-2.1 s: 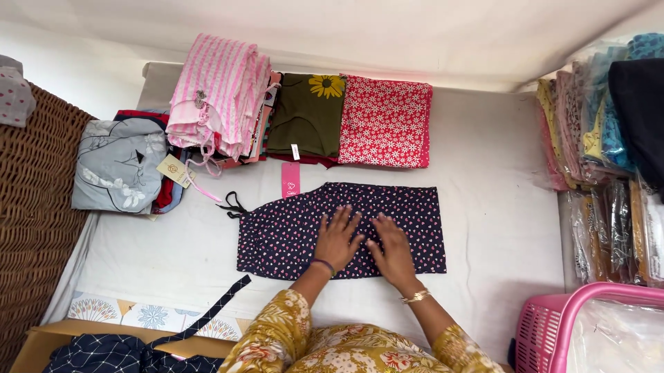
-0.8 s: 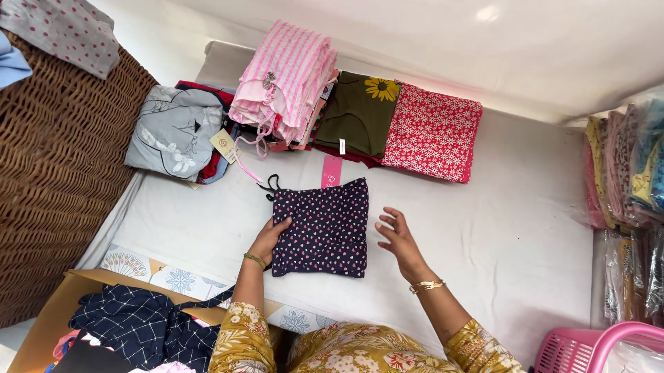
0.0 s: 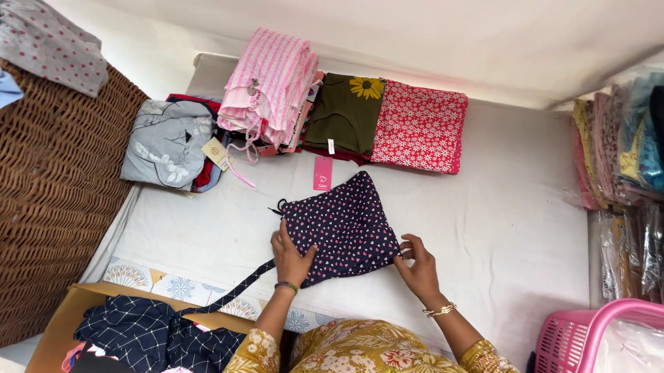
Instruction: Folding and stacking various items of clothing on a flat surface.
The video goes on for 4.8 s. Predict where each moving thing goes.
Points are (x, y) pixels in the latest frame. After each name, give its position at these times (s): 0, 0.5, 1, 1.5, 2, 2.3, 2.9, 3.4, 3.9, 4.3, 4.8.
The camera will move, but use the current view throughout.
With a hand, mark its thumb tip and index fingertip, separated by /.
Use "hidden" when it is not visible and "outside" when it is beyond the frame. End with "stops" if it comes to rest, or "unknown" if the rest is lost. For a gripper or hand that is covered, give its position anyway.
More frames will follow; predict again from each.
navy dotted drawstring shorts: (338, 230) (341, 229) (343, 231) (342, 235) (368, 228) (393, 227) (390, 236) (395, 238) (412, 240) (402, 242) (401, 250)
left hand: (318, 243)/(292, 219) (384, 221)/(380, 201) (382, 230)/(380, 203) (302, 241)/(281, 226) (345, 229)/(331, 205) (351, 228)/(328, 200) (389, 237)/(388, 213) (362, 240)/(345, 230) (373, 200)/(364, 178) (374, 258)/(361, 252) (379, 249)/(371, 224)
right hand: (395, 254)/(401, 237) (402, 259)/(401, 251) (412, 289)/(411, 284) (387, 271)/(391, 248) (404, 246)/(404, 239) (434, 270)/(437, 257) (390, 224)/(398, 202) (426, 226)/(452, 216) (425, 301)/(421, 304) (436, 266)/(449, 264) (432, 260)/(431, 250)

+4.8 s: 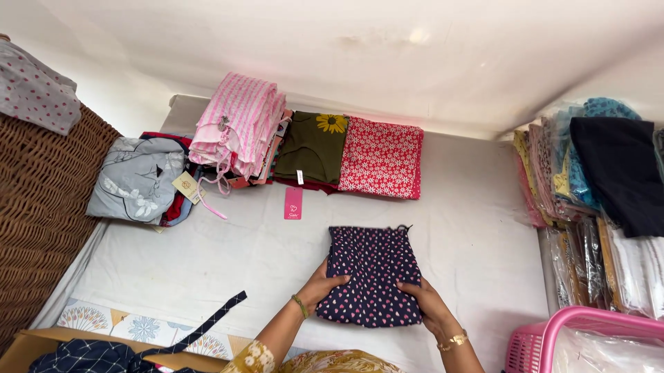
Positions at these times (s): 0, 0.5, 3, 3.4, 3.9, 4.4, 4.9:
navy dotted drawstring shorts: (370, 277) (396, 144) (386, 152) stops
black butterfly-print T-shirt: hidden hidden outside (292, 296) (327, 259) (343, 233) (349, 249)
left hand: (348, 276)/(341, 253) (366, 152)/(358, 124) outside (289, 366)/(286, 363) (299, 242)/(290, 237) (409, 213)/(419, 184) (339, 276)/(334, 255)
right hand: (400, 284)/(399, 276) (424, 167)/(427, 155) (449, 330)/(431, 309) (362, 283)/(364, 253) (361, 283)/(388, 234) (422, 276)/(421, 265) (381, 260)/(379, 246)

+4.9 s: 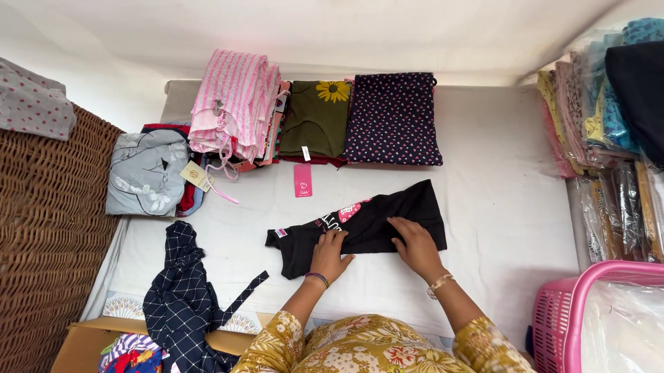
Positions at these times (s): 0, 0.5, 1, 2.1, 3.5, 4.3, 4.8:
black butterfly-print T-shirt: (363, 227) (350, 253) (402, 261) (373, 248) (381, 219) (373, 222) (372, 192)
left hand: (355, 255)/(348, 234) (338, 246)/(339, 228) (331, 289)/(316, 275) (261, 171)/(259, 174) (328, 259)/(324, 239) (280, 294)/(269, 291) (269, 205)/(275, 200)
right hand: (396, 236)/(393, 222) (390, 247)/(394, 245) (489, 244)/(479, 235) (492, 180)/(496, 178) (430, 263)/(443, 243) (485, 277)/(498, 275) (495, 212)/(490, 207)

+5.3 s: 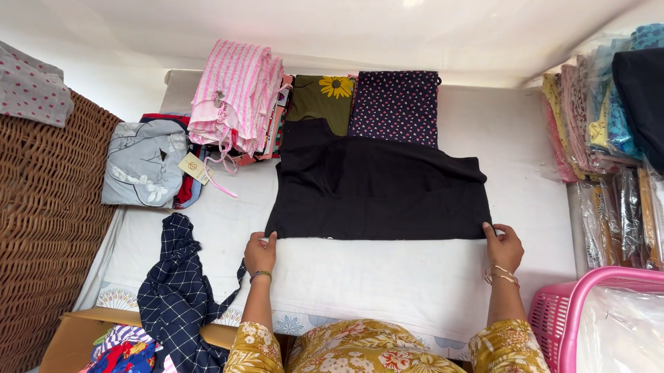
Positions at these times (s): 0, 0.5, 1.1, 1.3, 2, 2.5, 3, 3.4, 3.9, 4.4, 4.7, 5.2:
black butterfly-print T-shirt: (376, 191) (378, 195) (365, 233) (374, 235) (377, 236) (365, 242) (364, 253) (372, 235) (368, 230) (364, 230) (340, 228) (326, 228)
left hand: (275, 234)/(264, 238) (276, 229)/(272, 220) (253, 270)/(238, 254) (264, 221)/(252, 209) (284, 168)/(275, 162) (273, 195)/(276, 193) (271, 209)/(256, 201) (268, 194)/(260, 193) (324, 218)/(315, 196) (340, 224)/(329, 202) (376, 219)/(370, 212) (391, 226)/(379, 211)
right hand: (485, 226)/(495, 230) (493, 234)/(503, 233) (484, 282)/(491, 279) (483, 239)/(487, 236) (462, 205)/(463, 200) (482, 229)/(479, 228) (471, 236)/(489, 238) (481, 213)/(489, 214) (396, 221)/(408, 201) (457, 225)/(471, 223) (408, 230)/(423, 211) (395, 239)/(396, 228)

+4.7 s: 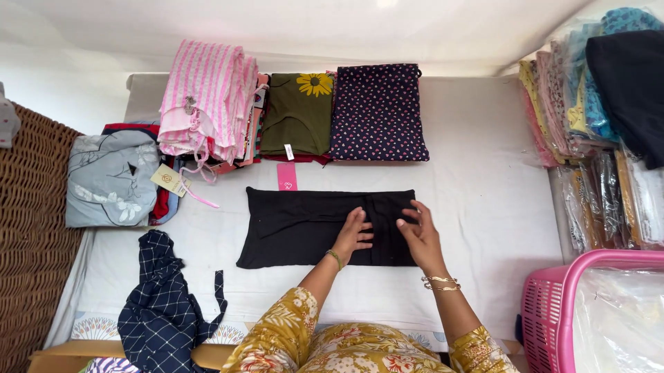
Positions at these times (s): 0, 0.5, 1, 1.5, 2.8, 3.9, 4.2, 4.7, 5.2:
black butterfly-print T-shirt: (330, 228) (316, 229) (295, 229) (292, 227) (363, 231) (368, 238) (337, 166) (295, 109) (296, 116)
left hand: (365, 215)/(359, 208) (381, 221)/(368, 206) (267, 218)/(266, 212) (302, 262)/(295, 223) (356, 222)/(353, 198) (339, 245)/(330, 229) (299, 161)/(297, 152) (264, 140)/(267, 127) (243, 204)/(231, 186)
right hand: (398, 223)/(412, 203) (386, 233)/(387, 222) (381, 233)/(378, 225) (325, 241)/(326, 243) (365, 221)/(372, 197) (405, 246)/(401, 250) (381, 163)/(371, 156) (321, 139)/(319, 138) (335, 188)/(335, 164)

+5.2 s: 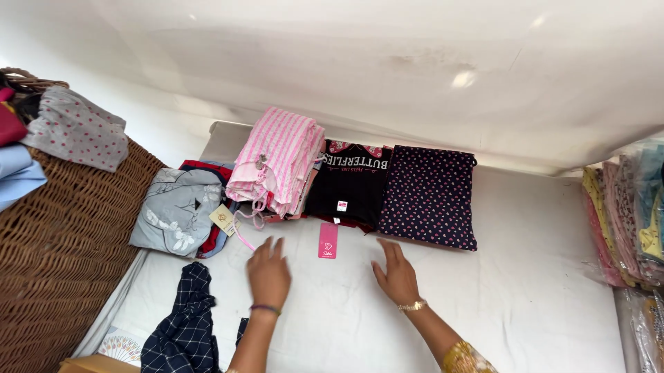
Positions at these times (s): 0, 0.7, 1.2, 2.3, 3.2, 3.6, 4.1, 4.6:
navy checked dress: (184, 326) (184, 326) (191, 338) (469, 346) (519, 339) outside (392, 372) (431, 238)
left hand: (282, 260)/(275, 239) outside (186, 350)/(170, 364) outside/(410, 342) outside outside (294, 338)/(303, 314) (256, 261)/(271, 245)
right hand: (375, 265)/(380, 241) (398, 372)/(398, 344) (400, 372)/(398, 349) (480, 349)/(472, 331) outside/(580, 346) outside outside/(486, 363) (589, 319)/(592, 319)

